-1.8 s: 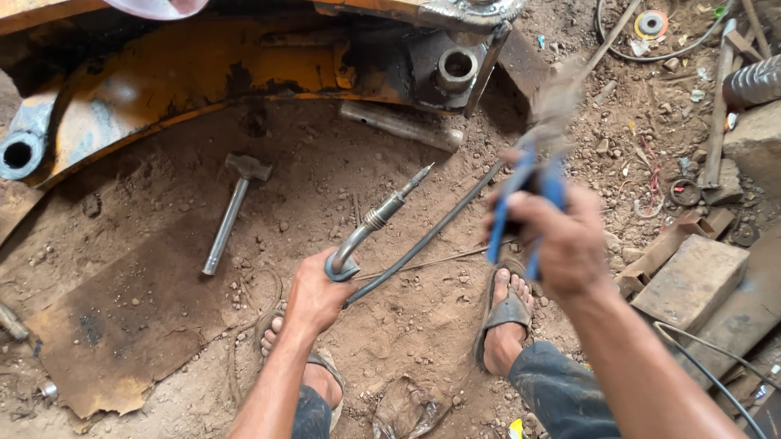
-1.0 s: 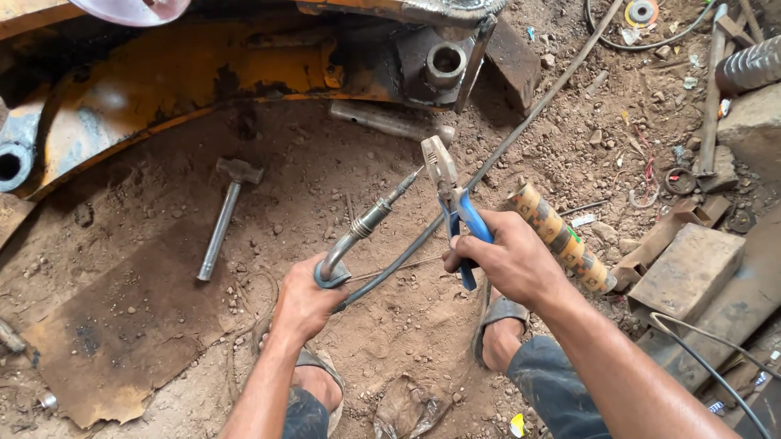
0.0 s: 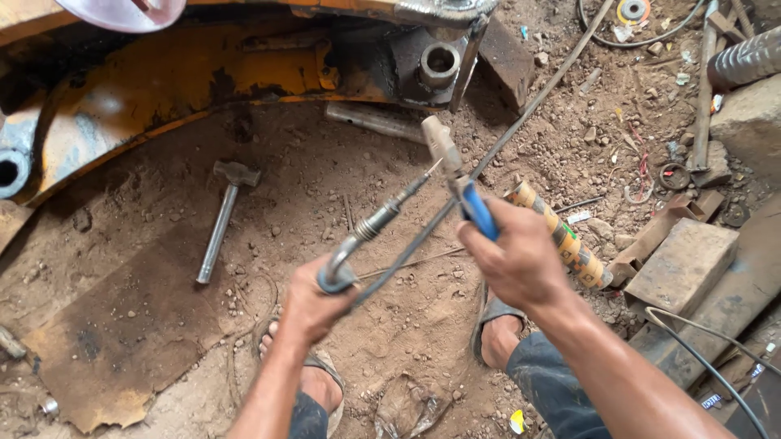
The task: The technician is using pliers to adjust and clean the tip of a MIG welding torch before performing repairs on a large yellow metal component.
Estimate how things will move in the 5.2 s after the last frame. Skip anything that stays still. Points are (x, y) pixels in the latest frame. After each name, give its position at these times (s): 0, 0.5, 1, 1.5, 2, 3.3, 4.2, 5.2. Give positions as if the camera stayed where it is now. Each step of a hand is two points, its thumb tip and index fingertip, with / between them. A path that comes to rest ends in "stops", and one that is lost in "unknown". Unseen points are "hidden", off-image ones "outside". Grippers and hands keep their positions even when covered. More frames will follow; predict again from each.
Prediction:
MIG welding torch: (355, 240) (359, 243) (382, 236) (403, 245) (366, 245) (316, 290) (343, 285) (358, 262)
blue-handled pliers: (460, 183) (481, 185) (520, 179) (490, 176) (580, 167) (440, 276) (461, 244) (475, 220)
small torch contact tip: (419, 183) (431, 162) (452, 143) (436, 162) (422, 178) (358, 254) (401, 239) (447, 199)
left hand: (359, 292)/(352, 290) (361, 288)/(353, 286) (373, 288)/(363, 294) (385, 299)/(376, 295) (367, 299)/(365, 279) (339, 320)/(345, 296) (348, 320)/(355, 293) (341, 310)/(337, 302)
right hand: (464, 227)/(475, 247) (483, 218)/(490, 238) (503, 223)/(504, 232) (497, 213)/(502, 233) (544, 208)/(538, 201) (447, 311)/(452, 240) (453, 297)/(445, 256) (466, 270)/(459, 269)

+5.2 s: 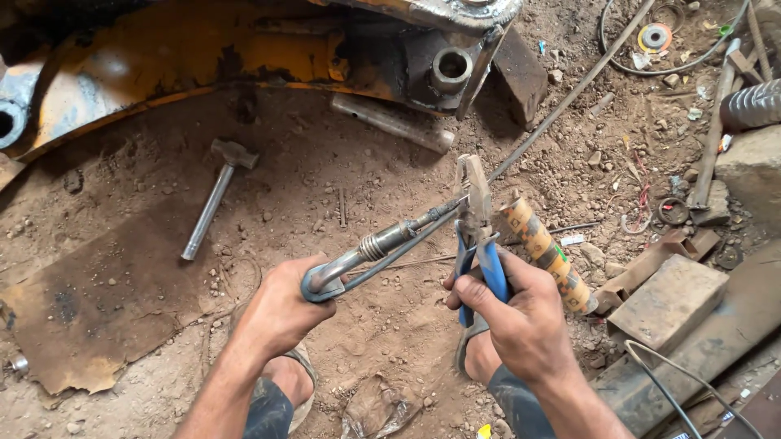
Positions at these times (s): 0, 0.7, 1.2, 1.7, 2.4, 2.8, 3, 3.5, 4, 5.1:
MIG welding torch: (351, 260) (366, 266) (492, 404) outside outside outside outside outside outside outside
blue-handled pliers: (478, 232) (531, 249) outside hidden outside outside outside stops
small torch contact tip: (450, 205) (552, 288) (721, 428) hidden hidden hidden outside outside outside outside
left hand: (328, 308)/(326, 298) (343, 299)/(346, 271) (420, 412)/(438, 395) outside outside outside outside outside outside outside
right hand: (463, 282)/(456, 280) (518, 283)/(529, 282) outside outside outside unknown

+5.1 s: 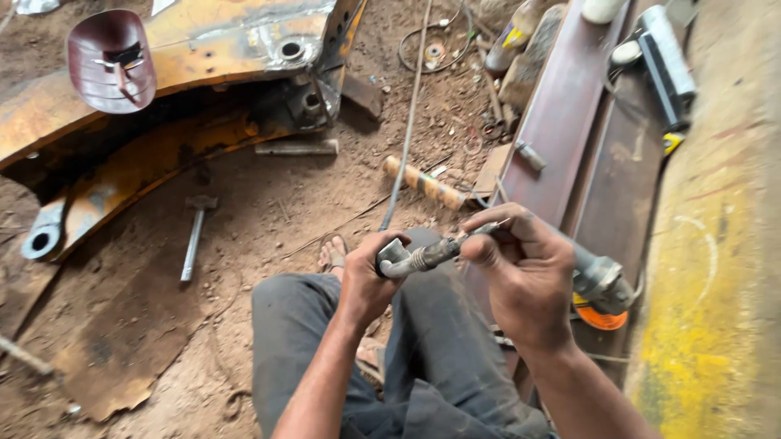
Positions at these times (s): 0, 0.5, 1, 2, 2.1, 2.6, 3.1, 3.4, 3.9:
MIG welding torch: (403, 263) (427, 263) (441, 266) (434, 242) (435, 243) (429, 242) stops
small torch contact tip: (486, 229) (539, 234) hidden hidden hidden (516, 229) (519, 237) (518, 232) (535, 233)
left hand: (410, 265)/(405, 240) (415, 266)/(420, 242) (418, 266)/(423, 246) (414, 245)/(413, 241) (413, 245)/(412, 242) (406, 247)/(408, 243) stops
right hand: (468, 255)/(466, 227) (611, 239)/(592, 196) (553, 252)/(563, 249) (541, 222)/(546, 247) (539, 227)/(543, 245) (536, 224)/(546, 234) (536, 233)/(541, 225) (535, 237)/(543, 239) (545, 246)/(545, 218)

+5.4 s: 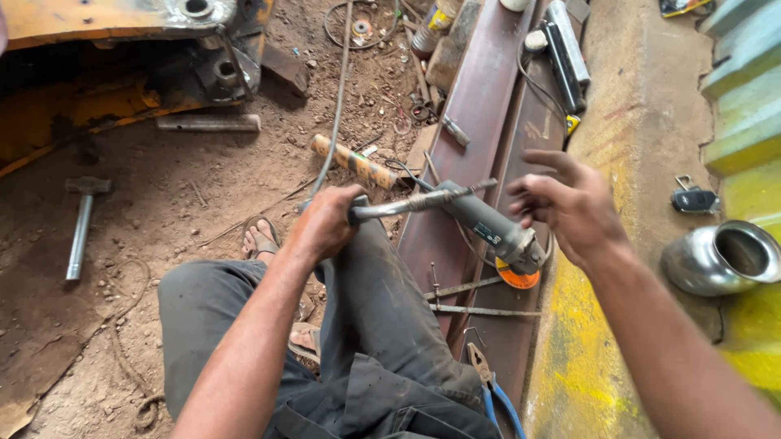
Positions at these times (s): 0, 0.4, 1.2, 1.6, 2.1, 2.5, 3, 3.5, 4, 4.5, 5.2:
MIG welding torch: (381, 210) (380, 208) (366, 205) (365, 209) (366, 210) (367, 210) (338, 205) (325, 209) (351, 200) (360, 201) (368, 205)
blue-handled pliers: (487, 380) (488, 379) (500, 233) (488, 221) (490, 218) (496, 211) (600, 237) (649, 221) (732, 192) outside (565, 167)
small torch contact tip: (486, 184) (480, 176) (463, 173) (461, 180) (459, 183) hidden hidden hidden hidden hidden hidden
left hand: (355, 215)/(360, 208) (358, 220)/(365, 204) (347, 221)/(358, 199) (346, 224)/(356, 203) (346, 226)/(356, 202) (349, 221)/(355, 209) (335, 227)/(335, 201) (325, 228)/(324, 204) (352, 221)/(352, 192) (358, 221)/(359, 194) (361, 222)/(365, 200)
right hand: (520, 191)/(512, 175) (488, 411)/(507, 386) (478, 275)/(474, 254) (463, 259)/(463, 249) (463, 256)/(463, 246) (476, 242)/(490, 211) (559, 290)/(540, 243) (558, 333)/(512, 293) (644, 307)/(574, 269) (659, 278)/(586, 233) (516, 222)/(502, 202)

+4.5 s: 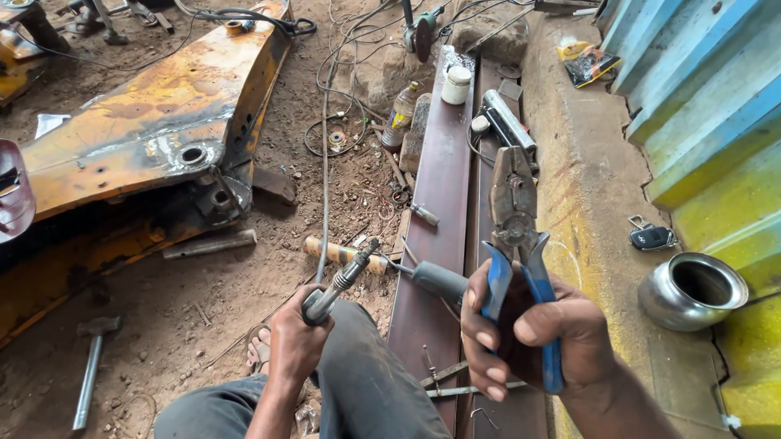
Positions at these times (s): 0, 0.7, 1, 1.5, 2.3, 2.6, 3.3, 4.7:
MIG welding torch: (328, 298) (334, 301) (335, 300) (338, 299) (326, 300) (326, 299) (329, 301) (335, 314)
blue-handled pliers: (516, 244) (445, 245) (439, 247) (423, 259) (487, 331) (487, 327) (488, 308) (431, 269)
left hand: (330, 317)/(326, 292) (330, 318)/(330, 297) (331, 318)/(331, 299) (330, 318)/(332, 301) (324, 320)/(322, 300) (325, 315)/(322, 294) (326, 323)/(326, 301) (327, 334)/(328, 313)
right hand: (534, 327)/(477, 297) (457, 290)/(443, 274) (454, 290)/(440, 274) (450, 294)/(444, 282) (497, 408)/(459, 376) unknown

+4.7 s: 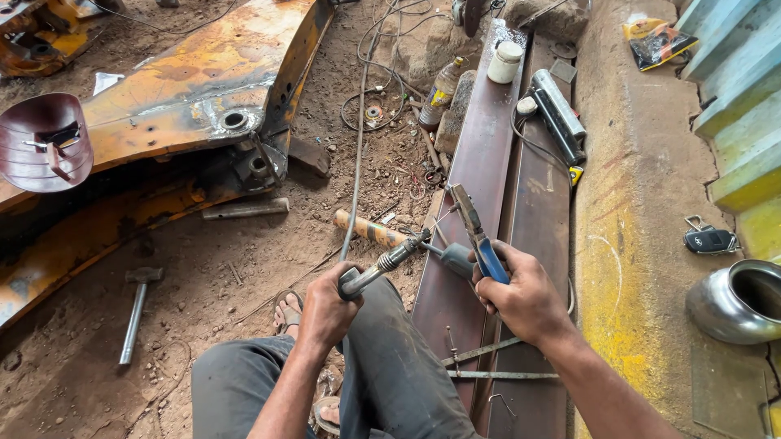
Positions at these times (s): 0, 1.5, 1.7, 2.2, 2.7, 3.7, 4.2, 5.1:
MIG welding torch: (367, 276) (333, 291) (332, 295) (300, 272) (249, 236) (190, 236) (197, 237) (258, 246)
blue-handled pliers: (477, 235) (456, 285) (504, 213) (500, 235) (387, 182) hidden hidden hidden
small torch contact tip: hidden (380, 248) (366, 263) (320, 239) (280, 173) (243, 167) (260, 166) (282, 165)
left hand: (358, 294)/(361, 273) (343, 304)/(343, 279) (344, 305)/(337, 279) (321, 292)/(321, 273) (266, 261)/(271, 245) (229, 253)/(227, 244) (232, 255)/(231, 247) (260, 269)/(262, 260)
right hand: (482, 281)/(471, 267) (474, 278)/(459, 295) (510, 229)/(516, 230) (510, 254)/(519, 250) (279, 174)/(275, 159) (239, 177)/(234, 159) unknown

